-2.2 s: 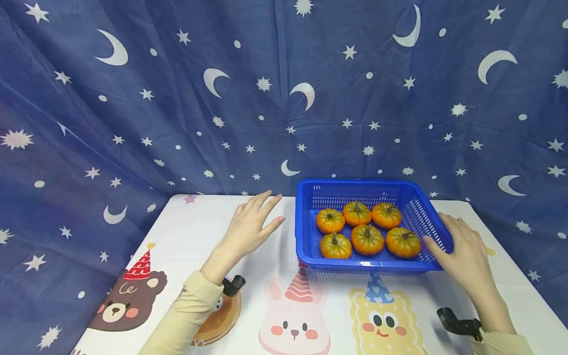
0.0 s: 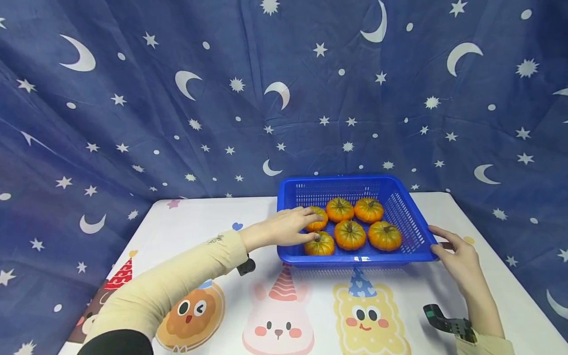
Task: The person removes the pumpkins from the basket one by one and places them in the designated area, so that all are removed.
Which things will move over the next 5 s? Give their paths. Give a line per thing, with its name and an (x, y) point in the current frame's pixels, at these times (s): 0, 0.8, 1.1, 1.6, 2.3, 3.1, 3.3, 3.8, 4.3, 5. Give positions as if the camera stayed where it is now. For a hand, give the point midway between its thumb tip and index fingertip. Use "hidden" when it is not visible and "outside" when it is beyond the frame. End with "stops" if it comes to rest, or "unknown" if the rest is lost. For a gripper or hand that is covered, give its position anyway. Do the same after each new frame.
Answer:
small orange pumpkin: (319, 245) (321, 244) (320, 245) (321, 244) (324, 231) (294, 194) (277, 185) (255, 193) (252, 202) (252, 217)
left hand: (320, 229) (321, 244) (321, 246) (322, 244) (326, 232) (295, 194) (279, 185) (258, 192) (255, 202) (255, 215)

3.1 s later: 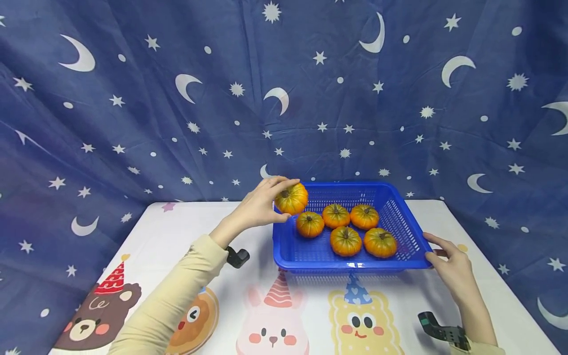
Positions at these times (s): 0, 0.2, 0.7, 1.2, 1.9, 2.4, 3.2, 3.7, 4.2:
small orange pumpkin: (292, 198) (275, 189) (253, 197) (249, 206) (249, 221) stops
left hand: (293, 198) (278, 189) (256, 196) (252, 206) (252, 219) (252, 220) (248, 214) (254, 205) (270, 197)

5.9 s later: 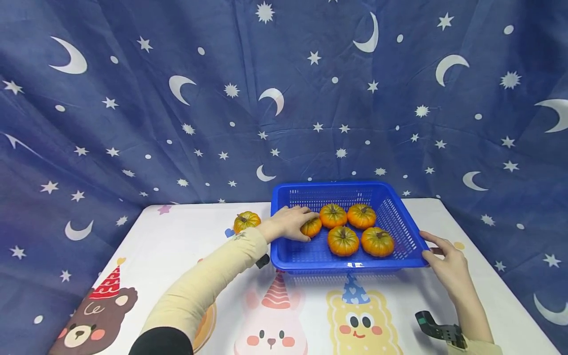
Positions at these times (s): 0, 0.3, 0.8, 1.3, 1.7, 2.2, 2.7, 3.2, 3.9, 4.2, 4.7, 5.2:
small orange pumpkin: (309, 225) (309, 226) (309, 226) (310, 221) (310, 222) (304, 214) (290, 205) (268, 198) (241, 201) (232, 204) (220, 208) (215, 216)
left hand: (314, 227) (312, 227) (311, 228) (314, 222) (314, 224) (307, 217) (292, 207) (271, 198) (244, 201) (234, 203) (223, 207) (217, 214)

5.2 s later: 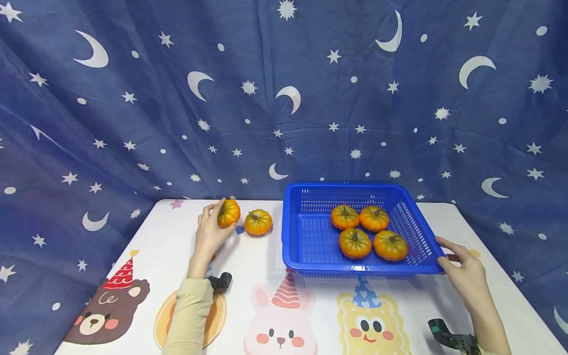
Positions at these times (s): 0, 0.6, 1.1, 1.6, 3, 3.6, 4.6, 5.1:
left hand: (229, 211) (230, 217) (232, 219) (232, 219) (234, 206) (254, 203) (293, 196) (318, 195)

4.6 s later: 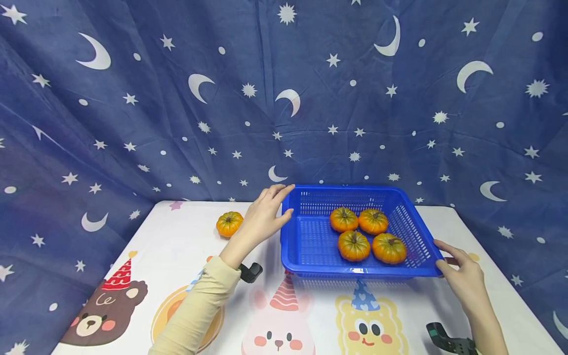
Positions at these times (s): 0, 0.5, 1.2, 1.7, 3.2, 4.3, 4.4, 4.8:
small orange pumpkin: (354, 247) (354, 247) (354, 247) (354, 247) (356, 247) (356, 246) (356, 244) (356, 235)
left hand: (292, 198) (317, 197) (345, 205) (356, 220) (359, 247) (358, 247) (358, 245) (357, 237)

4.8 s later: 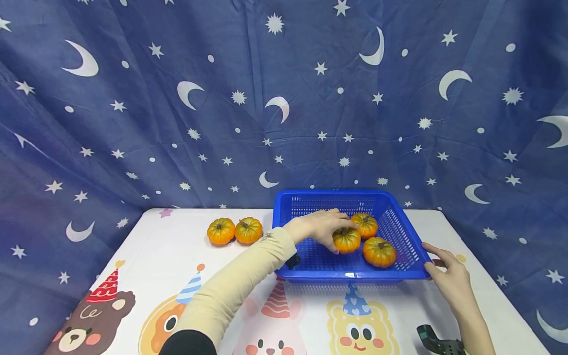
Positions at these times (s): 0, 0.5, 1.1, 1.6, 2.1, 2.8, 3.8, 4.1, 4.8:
small orange pumpkin: (346, 239) (343, 230) (337, 224) (323, 220) (305, 213) (276, 208) (229, 210) (218, 210) (198, 216)
left hand: (347, 241) (346, 232) (341, 226) (327, 223) (310, 215) (281, 209) (234, 210) (222, 209) (202, 215)

